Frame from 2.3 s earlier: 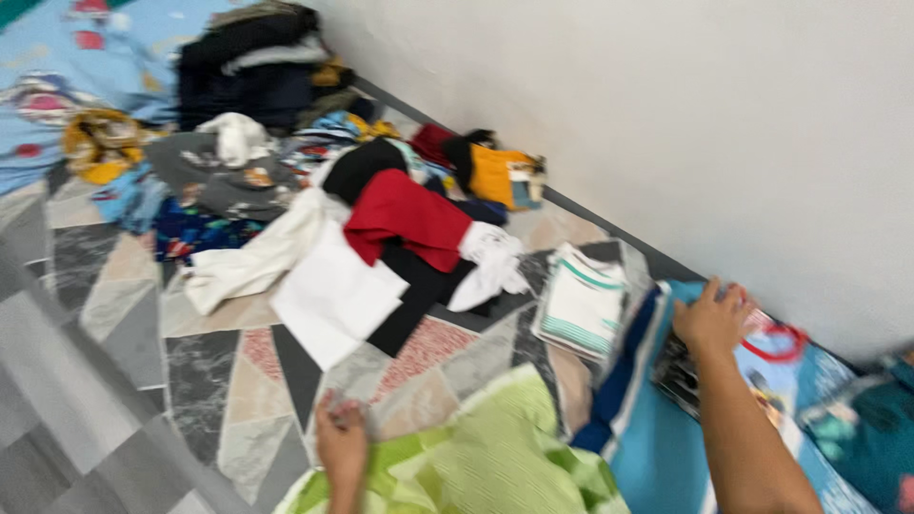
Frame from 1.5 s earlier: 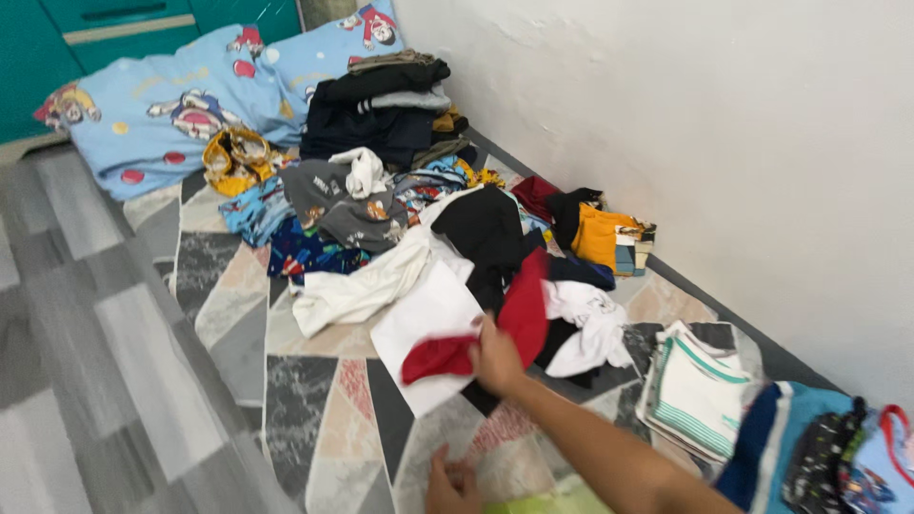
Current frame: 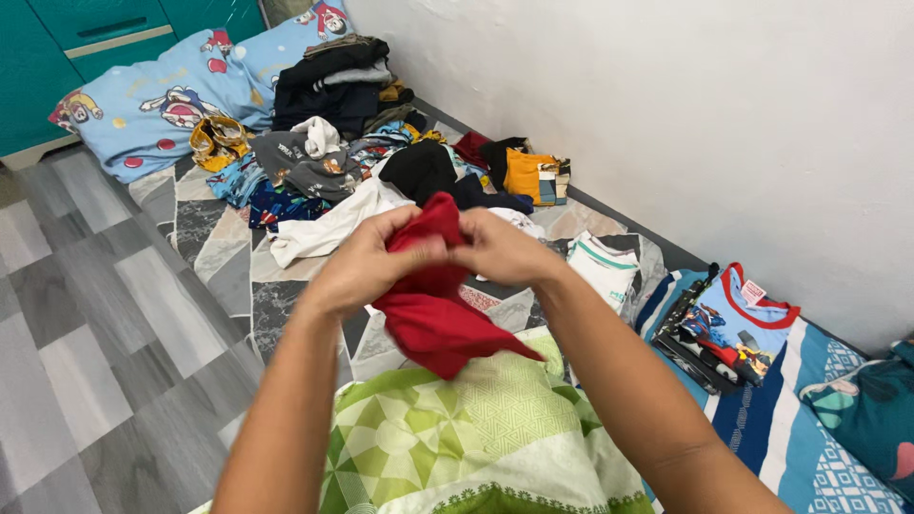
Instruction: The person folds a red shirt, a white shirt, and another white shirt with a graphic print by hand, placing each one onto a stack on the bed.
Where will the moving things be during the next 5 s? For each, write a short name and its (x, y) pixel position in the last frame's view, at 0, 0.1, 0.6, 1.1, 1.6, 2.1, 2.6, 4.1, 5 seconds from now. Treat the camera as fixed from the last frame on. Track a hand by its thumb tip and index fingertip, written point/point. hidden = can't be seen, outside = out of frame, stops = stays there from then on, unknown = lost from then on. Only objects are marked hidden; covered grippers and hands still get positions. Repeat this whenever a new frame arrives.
red T-shirt: (433, 297) (448, 273) (447, 268) (432, 247) (460, 280) (441, 258) (477, 223) (422, 301) (403, 261)
left hand: (430, 241)/(437, 221) (411, 264)/(415, 233) (395, 266)/(397, 250) (402, 219)/(397, 210) (463, 259)/(465, 233) (397, 188)/(388, 195) (415, 229)/(425, 241) (253, 285)/(264, 283) (341, 318)/(328, 331)
right hand: (429, 263)/(420, 252) (447, 226)/(447, 228) (489, 189)/(465, 189) (467, 178)/(449, 177) (465, 213)/(454, 206) (446, 192)/(439, 194) (509, 115)/(499, 124) (560, 219)/(558, 219) (501, 285)/(520, 296)

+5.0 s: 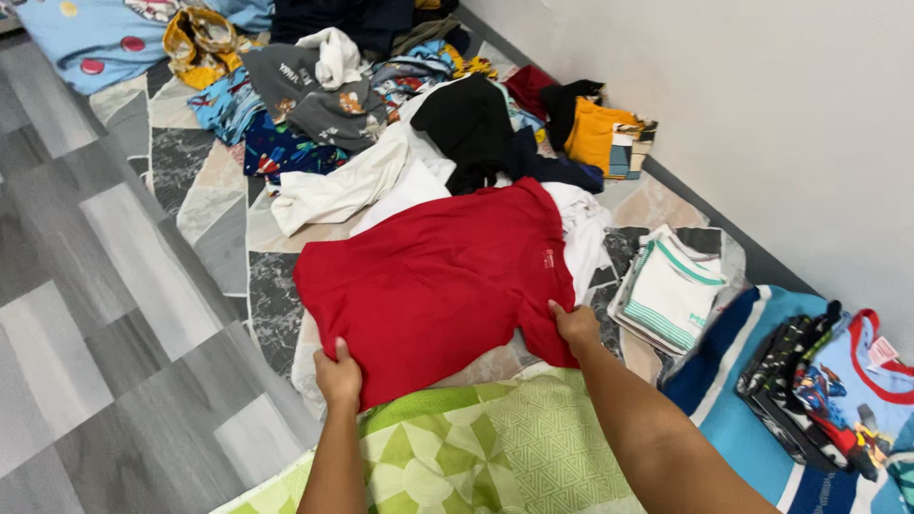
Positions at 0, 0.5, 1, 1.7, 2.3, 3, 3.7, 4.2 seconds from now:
red T-shirt: (436, 286) (443, 317) (441, 362) (439, 365) (420, 222) (430, 319) (437, 314) (429, 313)
left hand: (344, 339)/(326, 349) (260, 365)/(248, 376) (289, 374)/(272, 380) (259, 344)/(238, 353) (241, 285)/(216, 289) (286, 393)/(277, 395) (504, 279)/(492, 259) (500, 321)/(503, 319)
right hand: (552, 305)/(573, 317) (607, 272)/(612, 287) (588, 300)/(594, 310) (610, 232)/(607, 236) (639, 200)/(636, 203) (591, 325)/(589, 325) (549, 300)/(539, 297) (566, 270)/(551, 282)

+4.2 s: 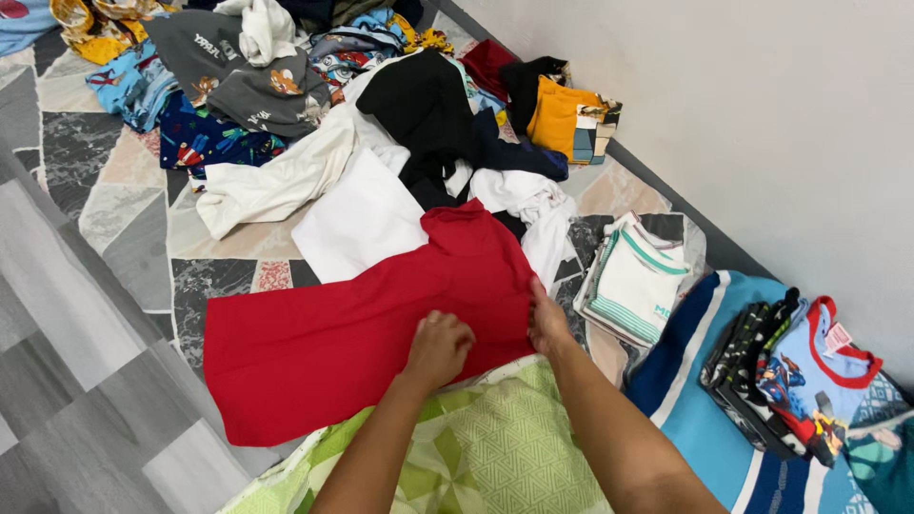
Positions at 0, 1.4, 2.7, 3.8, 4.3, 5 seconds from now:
red T-shirt: (383, 336) (370, 338) (375, 374) (414, 376) (436, 359) (411, 360)
left hand: (463, 345)/(467, 342) (209, 338)/(206, 323) (444, 358)/(446, 327) (328, 352)/(317, 343) (334, 372)/(313, 373) (360, 338)/(358, 345)
right hand: (535, 281)/(519, 291) (527, 259)/(525, 254) (527, 338)/(519, 297) (415, 338)/(423, 326) (386, 363)/(392, 331) (452, 324)/(441, 330)

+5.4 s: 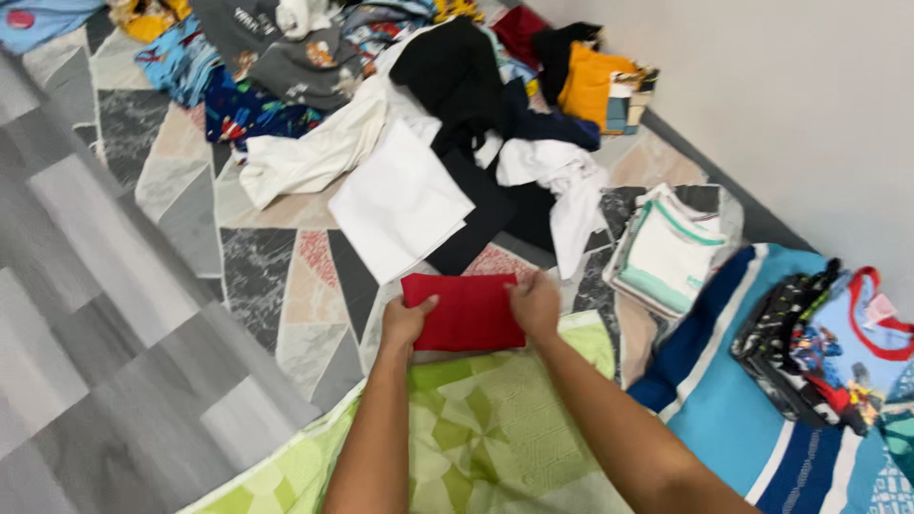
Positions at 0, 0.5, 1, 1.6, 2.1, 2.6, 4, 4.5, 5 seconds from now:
red T-shirt: (464, 311) (535, 321) (854, 331) (829, 342) (881, 359) stops
white T-shirt with graphic print: (400, 200) (400, 200) (400, 200) (400, 200) (400, 200) (408, 202) outside (465, 361) (473, 446)
left hand: (438, 295)/(421, 295) (494, 296)/(487, 295) (519, 351)/(512, 326) (459, 371)/(447, 346) (415, 310)/(402, 289) (383, 252)/(387, 250) unknown
right hand: (500, 285)/(500, 300) (560, 314)/(544, 303) outside/(889, 326) (867, 354)/outside (734, 294)/(771, 263) (440, 324)/(460, 275) unknown

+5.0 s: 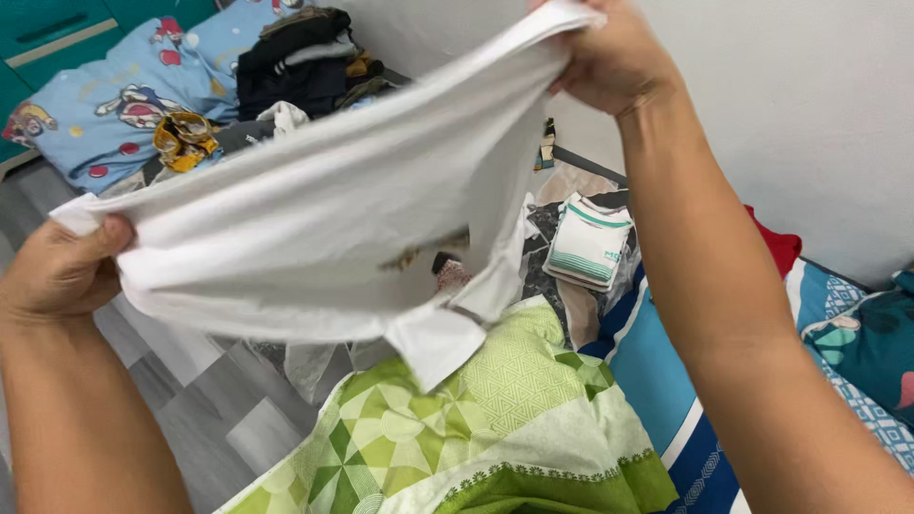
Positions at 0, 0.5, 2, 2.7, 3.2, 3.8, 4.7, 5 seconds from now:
white T-shirt with graphic print: (357, 214) (311, 80) (352, 222) (393, 235) (365, 142) (409, 276) (408, 283) (416, 290)
left hand: (146, 229)/(171, 209) (243, 222)/(240, 212) (63, 228)/(75, 221) (100, 294)/(56, 236) (134, 127)/(110, 109) (308, 334)/(290, 339) (362, 315)/(347, 291) (347, 315)/(322, 306)
right hand: (539, 33)/(528, 23) (483, 84)/(486, 68) (595, 104)/(583, 91) (646, 104)/(631, 81) outside (529, 268)/(524, 254) (501, 284)/(497, 272) (527, 290)/(536, 260)

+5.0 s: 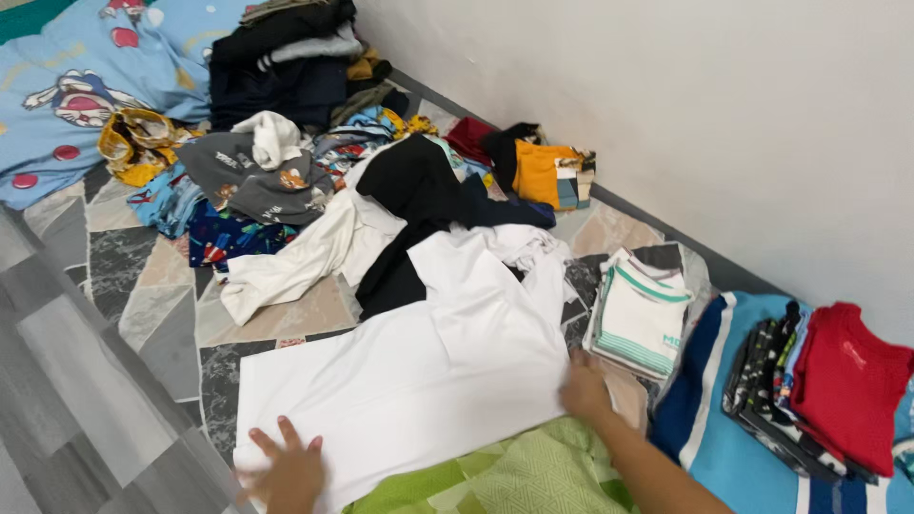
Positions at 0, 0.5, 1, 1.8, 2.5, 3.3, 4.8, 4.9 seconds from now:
white T-shirt with graphic print: (414, 378) (420, 366) (404, 378) (398, 382) (431, 369) (409, 424) stops
left hand: (321, 430)/(287, 412) (454, 311)/(425, 296) (472, 398)/(479, 392) (459, 383)/(438, 354) (278, 359)/(269, 339) (238, 507)/(239, 496) (464, 403)/(455, 370) (433, 395)/(434, 371)
right hand: (562, 387)/(574, 348) (526, 399)/(530, 367) (552, 342)/(537, 356) (500, 371)/(493, 348) (513, 269)/(530, 262) (562, 365)/(557, 364) (539, 370)/(524, 349) (532, 361)/(518, 340)

